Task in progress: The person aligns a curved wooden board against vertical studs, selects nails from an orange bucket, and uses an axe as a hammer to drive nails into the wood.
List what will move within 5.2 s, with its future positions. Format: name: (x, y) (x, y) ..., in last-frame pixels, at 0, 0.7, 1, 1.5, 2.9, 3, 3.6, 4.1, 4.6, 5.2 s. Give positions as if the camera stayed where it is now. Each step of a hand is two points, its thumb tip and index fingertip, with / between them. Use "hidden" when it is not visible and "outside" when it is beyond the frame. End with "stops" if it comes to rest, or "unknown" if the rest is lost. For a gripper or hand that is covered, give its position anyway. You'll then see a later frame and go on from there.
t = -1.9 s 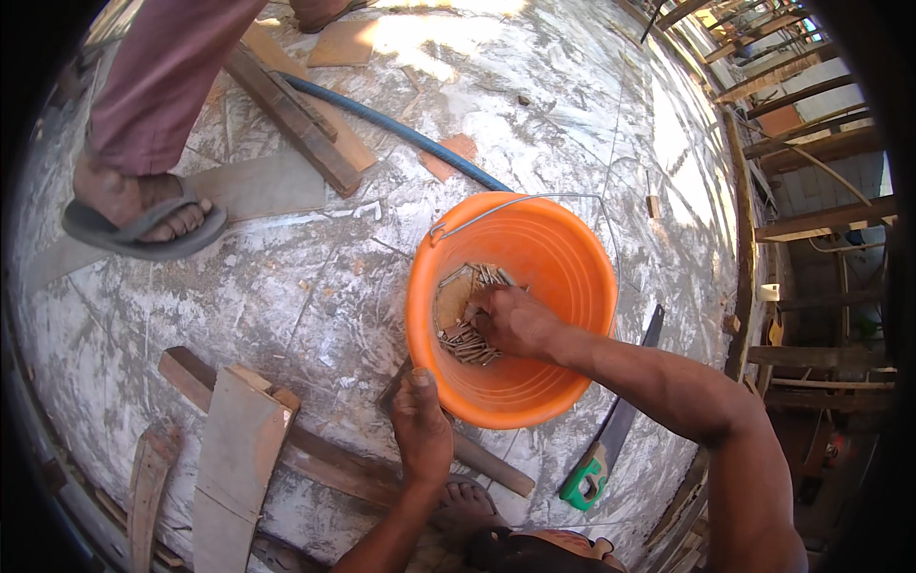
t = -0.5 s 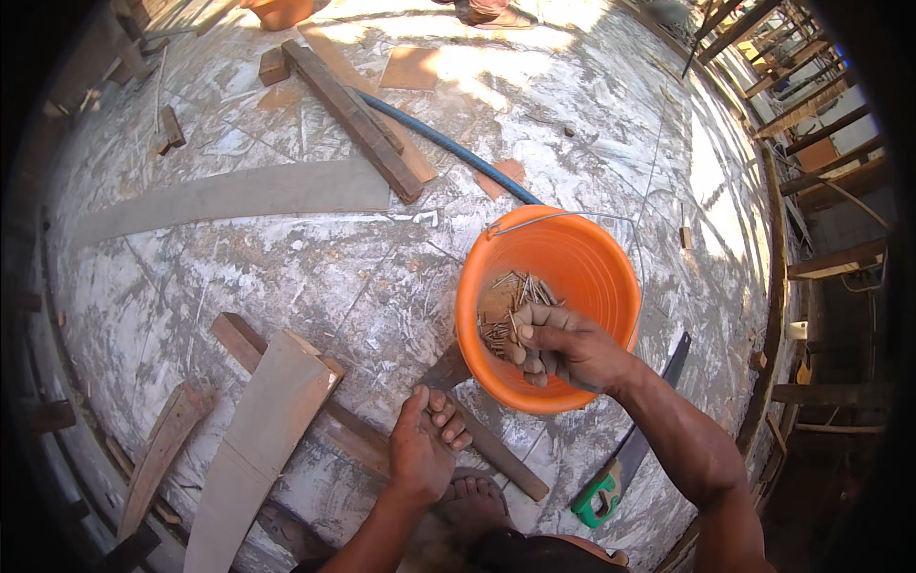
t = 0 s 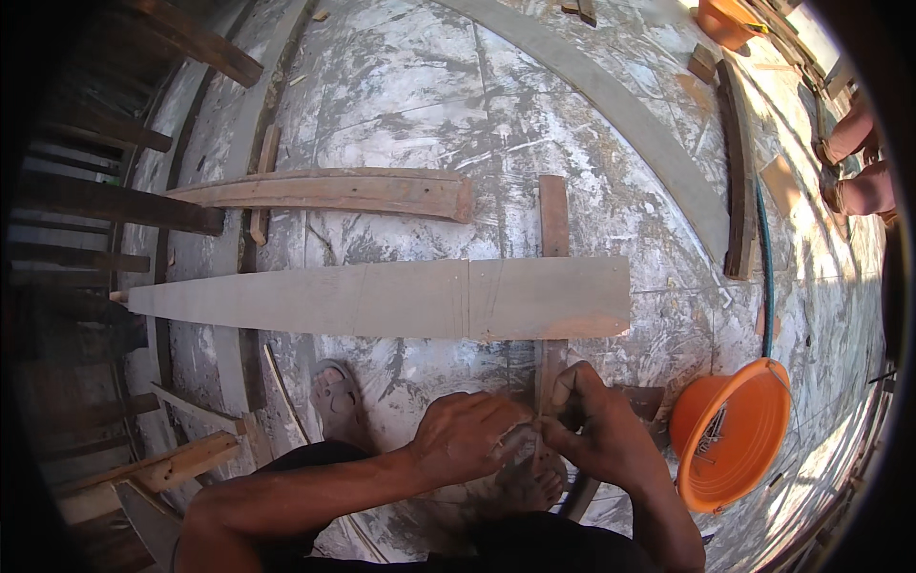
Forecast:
axe with wooden handle: (584, 490) (584, 490) (615, 444) (572, 408) (633, 417) (631, 426) (604, 423) (604, 423) (611, 427) (581, 367)
curved grey-faced board: (394, 299) (394, 299) (394, 299) (394, 299) (419, 262) (416, 259) (419, 244) (448, 242) (463, 237) (414, 260)
straight brown wooden beam: (552, 351) (552, 351) (552, 351) (552, 351) (552, 351) (552, 351) (546, 334) (520, 339) stops
small bunch of nails: (535, 425) (412, 341) (430, 333) (438, 338) hidden hidden hidden hidden hidden hidden
left hand: (524, 432)/(522, 419) (434, 331)/(439, 322) (449, 322)/(448, 311) (457, 323)/(456, 316) (392, 332)/(382, 245) (388, 332)/(382, 254) (405, 319)/(402, 239) (473, 320)/(464, 239) (470, 315)/(467, 232) (479, 317)/(472, 239)
right hand: (548, 427)/(566, 398) (599, 445)/(629, 434) (603, 463)/(617, 454) (557, 453)/(599, 400) (606, 442)/(619, 437) (608, 452)/(620, 447) (531, 421)/(565, 378) (509, 406)/(543, 363) (583, 462)/(603, 440) (588, 408)/(623, 373)

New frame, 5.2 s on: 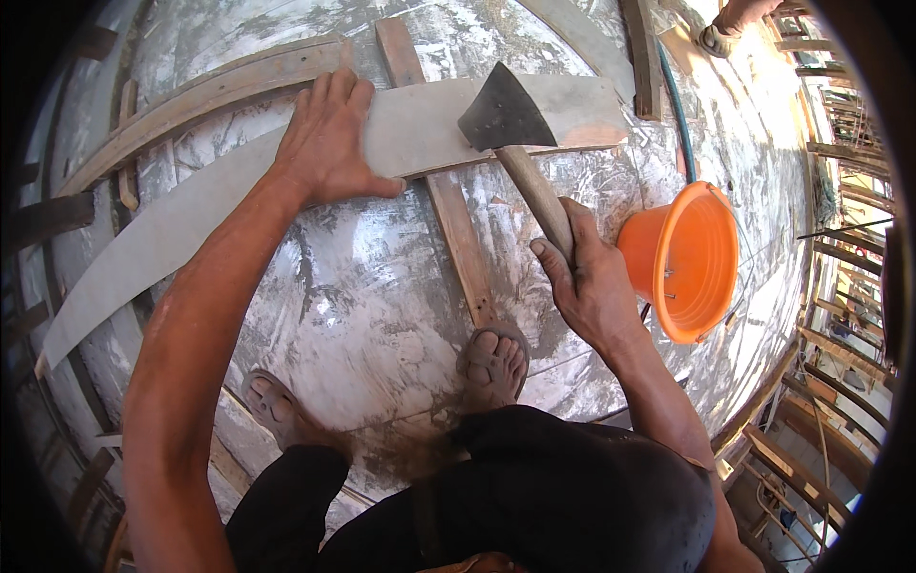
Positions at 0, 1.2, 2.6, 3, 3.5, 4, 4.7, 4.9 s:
axe with wooden handle: (534, 186) (527, 165) (535, 171) (555, 165) (541, 190) (562, 277) (528, 301) (515, 311)
left hand: (387, 181)/(364, 98) (386, 185)/(369, 101) (391, 190)/(373, 104) (383, 191)/(366, 111) (405, 190)/(383, 107) (464, 256)/(451, 252) (447, 228)/(473, 238) (437, 253)/(461, 242)
right hand: (547, 242)/(574, 198) (540, 238)/(559, 210) (546, 230)/(568, 216) (546, 229)/(572, 217) (549, 247)/(571, 241) (556, 301)/(571, 288) (486, 266)/(475, 235) (449, 282)/(442, 270)

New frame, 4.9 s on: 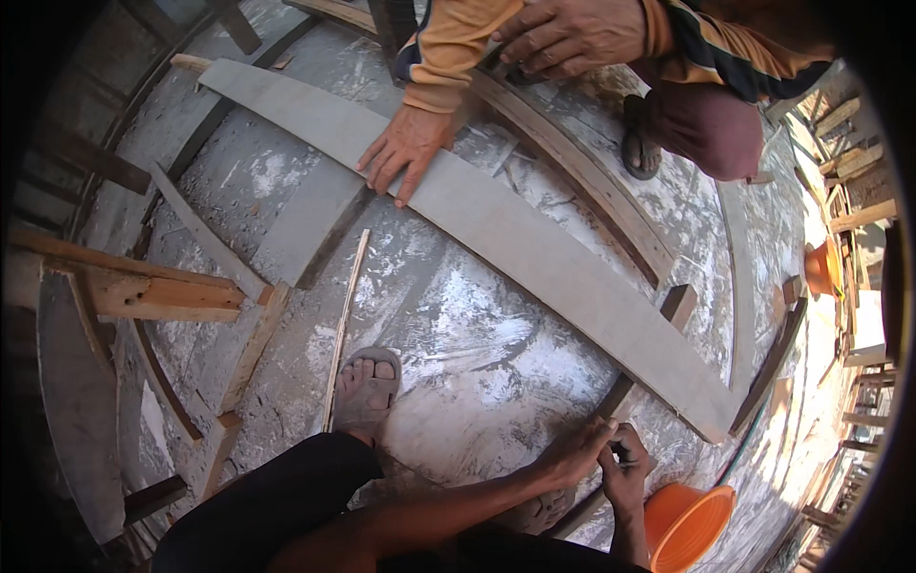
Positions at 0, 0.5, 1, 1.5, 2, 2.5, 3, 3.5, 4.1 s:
curved grey-faced board: (501, 229) (501, 229) (536, 256) (523, 243) (522, 238) (488, 198) (500, 206) (510, 224) (540, 256)
small bunch of nails: (618, 450) (608, 421) hidden hidden hidden hidden hidden hidden hidden
left hand: (610, 427)/(610, 429) (606, 422)/(607, 418) (530, 295)/(533, 290) (531, 293)/(544, 290) (536, 294)/(544, 295) (542, 288)/(558, 285) (551, 287)/(567, 288) (535, 281)/(554, 284) (494, 275)/(526, 278)
right hand: (597, 447)/(602, 437) (625, 428)/(616, 415) (662, 385)/(651, 397) (588, 352)/(629, 301) (594, 349)/(628, 289) (576, 320)/(603, 255) (570, 319)/(603, 255) (562, 317)/(598, 264) (686, 288)/(671, 304)

